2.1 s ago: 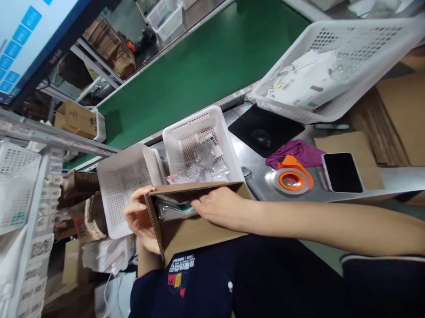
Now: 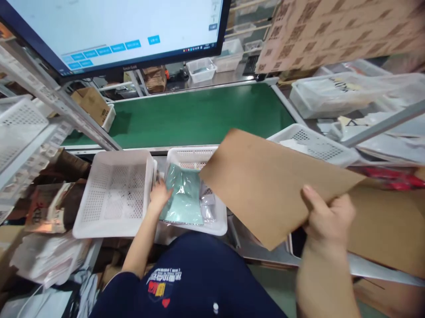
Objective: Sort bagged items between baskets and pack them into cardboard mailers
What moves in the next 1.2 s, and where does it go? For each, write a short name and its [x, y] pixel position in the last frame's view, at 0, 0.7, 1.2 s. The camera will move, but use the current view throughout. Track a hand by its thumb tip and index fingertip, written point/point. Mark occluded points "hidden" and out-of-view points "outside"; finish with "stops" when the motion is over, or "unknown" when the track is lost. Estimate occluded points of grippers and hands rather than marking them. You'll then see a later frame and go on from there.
teal item in clear plastic bag: [183, 195] [195, 179] [192, 188]
brown cardboard mailer: [272, 184] [303, 209] [250, 191]
left hand: [173, 188]/[165, 181] [178, 184]/[174, 181] [207, 209]/[208, 192]
right hand: [295, 187]/[308, 183] [336, 215]/[357, 217] [256, 161]/[256, 155]

